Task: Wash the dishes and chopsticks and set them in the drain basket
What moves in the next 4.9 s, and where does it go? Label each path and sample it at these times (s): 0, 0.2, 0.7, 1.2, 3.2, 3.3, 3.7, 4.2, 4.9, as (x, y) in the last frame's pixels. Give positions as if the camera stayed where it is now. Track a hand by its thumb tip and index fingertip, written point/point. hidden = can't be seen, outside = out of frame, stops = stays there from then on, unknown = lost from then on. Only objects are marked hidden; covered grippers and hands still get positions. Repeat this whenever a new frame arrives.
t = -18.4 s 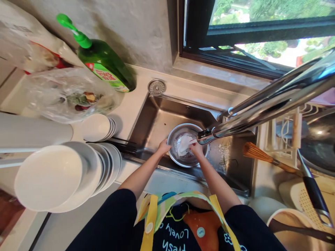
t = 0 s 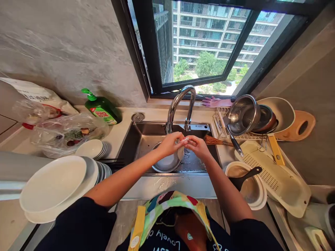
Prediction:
stainless steel basin: (166, 158) (166, 158) (166, 158) (166, 158) (168, 153) (169, 152) (167, 156) (169, 151) (168, 147)
white dishcloth: (181, 149) (181, 146) (180, 127) (188, 87) (183, 96) stops
left hand: (188, 141)/(181, 144) (183, 140)/(180, 137) (171, 125)/(169, 118) (186, 87)/(187, 83) (155, 156)/(158, 153) (154, 155)/(157, 152) (169, 153)/(168, 149) unknown
right hand: (185, 145)/(186, 141) (188, 132)/(190, 134) (192, 104)/(192, 102) (193, 91)/(190, 83) unknown

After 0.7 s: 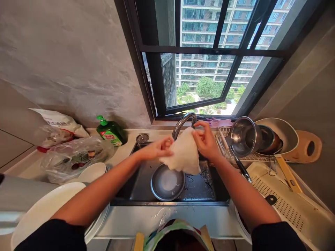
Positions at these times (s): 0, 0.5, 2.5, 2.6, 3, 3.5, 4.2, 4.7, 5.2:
stainless steel basin: (168, 181) (168, 181) (172, 177) (173, 176) (171, 180) (173, 174) (172, 169) (173, 173) (177, 170)
white dishcloth: (183, 153) (190, 114) (184, 121) stops
left hand: (175, 151)/(173, 143) (188, 114)/(189, 110) (158, 179)/(161, 175) (157, 179)/(160, 175) (172, 176)/(172, 171) unknown
right hand: (193, 132)/(193, 129) (194, 117)/(192, 110) unknown

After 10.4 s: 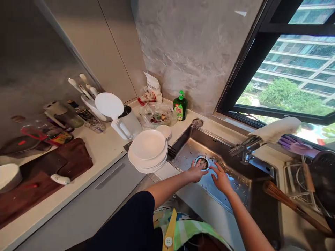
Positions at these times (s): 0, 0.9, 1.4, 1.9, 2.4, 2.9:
bunch of black chopsticks: (171, 151) (171, 151) (171, 151) (173, 151) (199, 156) (213, 159)
left hand: (201, 177)/(208, 172) (193, 168)/(200, 162) (179, 167)/(178, 170) (176, 167)/(177, 164) (201, 161)/(202, 159) (213, 150)/(213, 153)
right hand: (213, 174)/(209, 168) (206, 174)/(206, 163) (180, 149)/(179, 150) (179, 147)/(176, 151) (215, 154)/(211, 159) (249, 158)/(247, 158)

